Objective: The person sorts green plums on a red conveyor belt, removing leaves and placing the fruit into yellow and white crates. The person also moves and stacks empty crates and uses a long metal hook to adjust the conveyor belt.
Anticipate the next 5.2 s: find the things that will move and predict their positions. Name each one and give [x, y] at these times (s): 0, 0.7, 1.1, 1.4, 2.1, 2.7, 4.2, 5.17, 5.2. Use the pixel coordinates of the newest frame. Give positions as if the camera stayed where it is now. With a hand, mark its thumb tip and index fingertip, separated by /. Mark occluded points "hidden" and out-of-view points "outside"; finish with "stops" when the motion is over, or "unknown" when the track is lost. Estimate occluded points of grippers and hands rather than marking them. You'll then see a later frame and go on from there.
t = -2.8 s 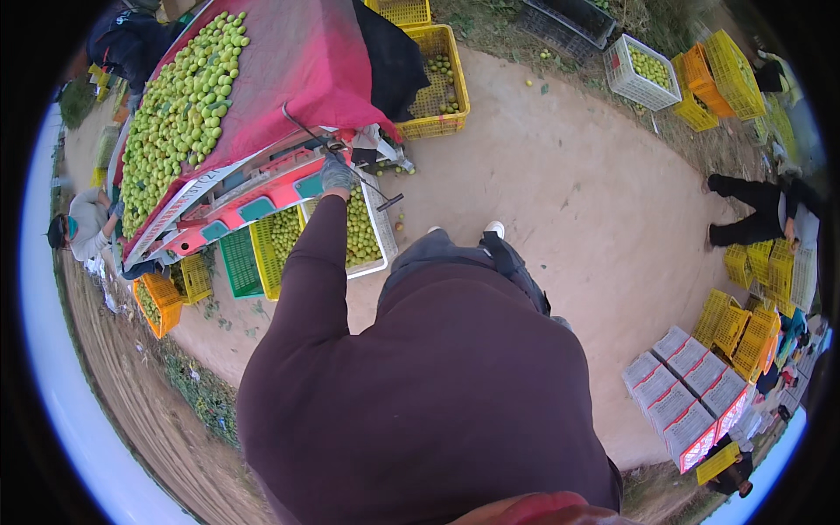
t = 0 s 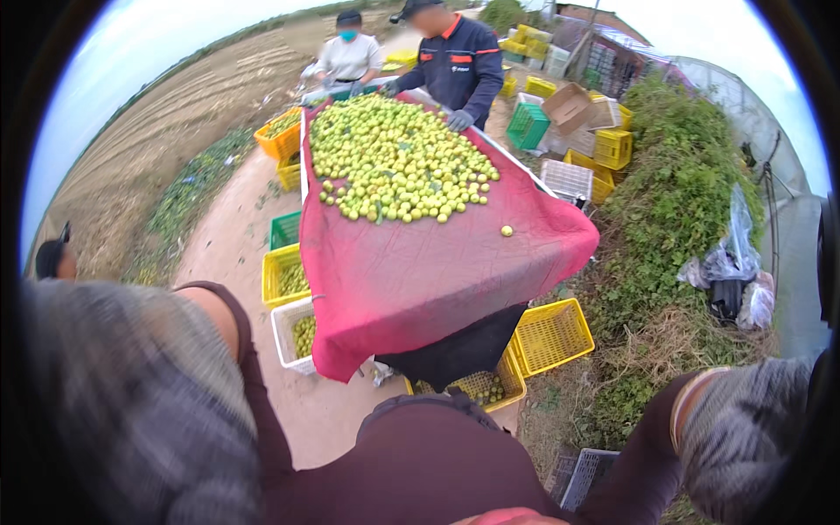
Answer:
right hand: [640, 424]/[669, 398] [482, 232]/[486, 234] [481, 232]/[484, 232] [484, 231]/[486, 231] [485, 232]/[488, 234] [505, 240]/[513, 251] [459, 261]/[466, 261] [495, 244]/[503, 250] [495, 244]/[503, 250]

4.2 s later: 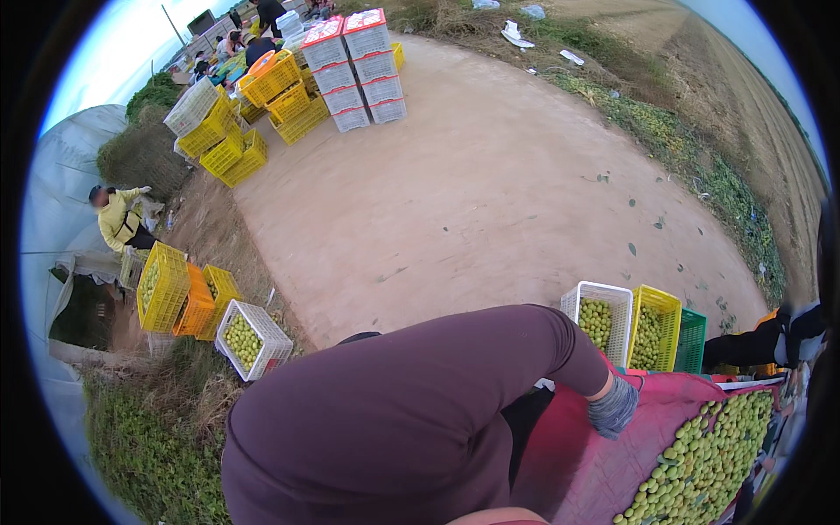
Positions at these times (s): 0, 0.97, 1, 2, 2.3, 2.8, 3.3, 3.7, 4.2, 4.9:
left hand: [613, 436]/[612, 417] [601, 410]/[601, 399] [601, 408]/[601, 398] [607, 395]/[608, 385] stops
right hand: [583, 508]/[578, 513] outside stops

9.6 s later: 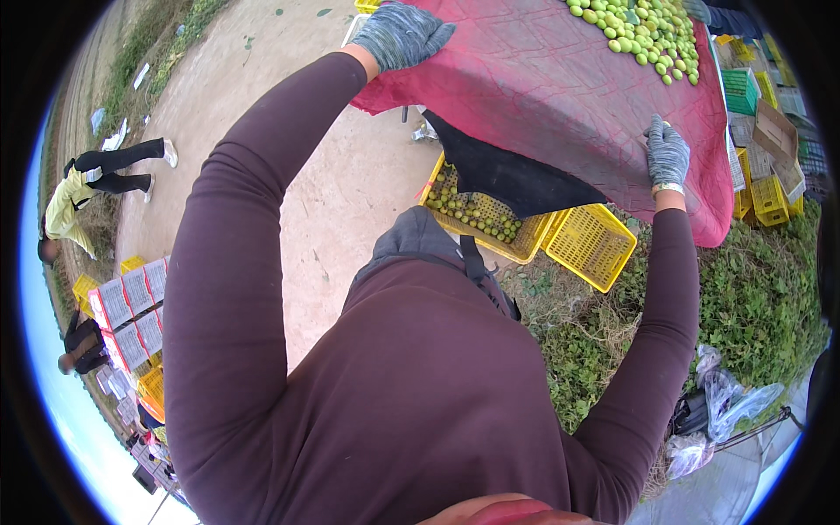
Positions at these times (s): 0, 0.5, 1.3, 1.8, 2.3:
left hand: [437, 35]/[431, 30] [477, 43]/[460, 47] [468, 30]/[445, 38] [471, 29]/[445, 40] [464, 34]/[441, 41]
right hand: [654, 118]/[651, 133] [669, 140]/[665, 158] [661, 127]/[655, 141] [664, 130]/[658, 144] [664, 133]/[659, 148]

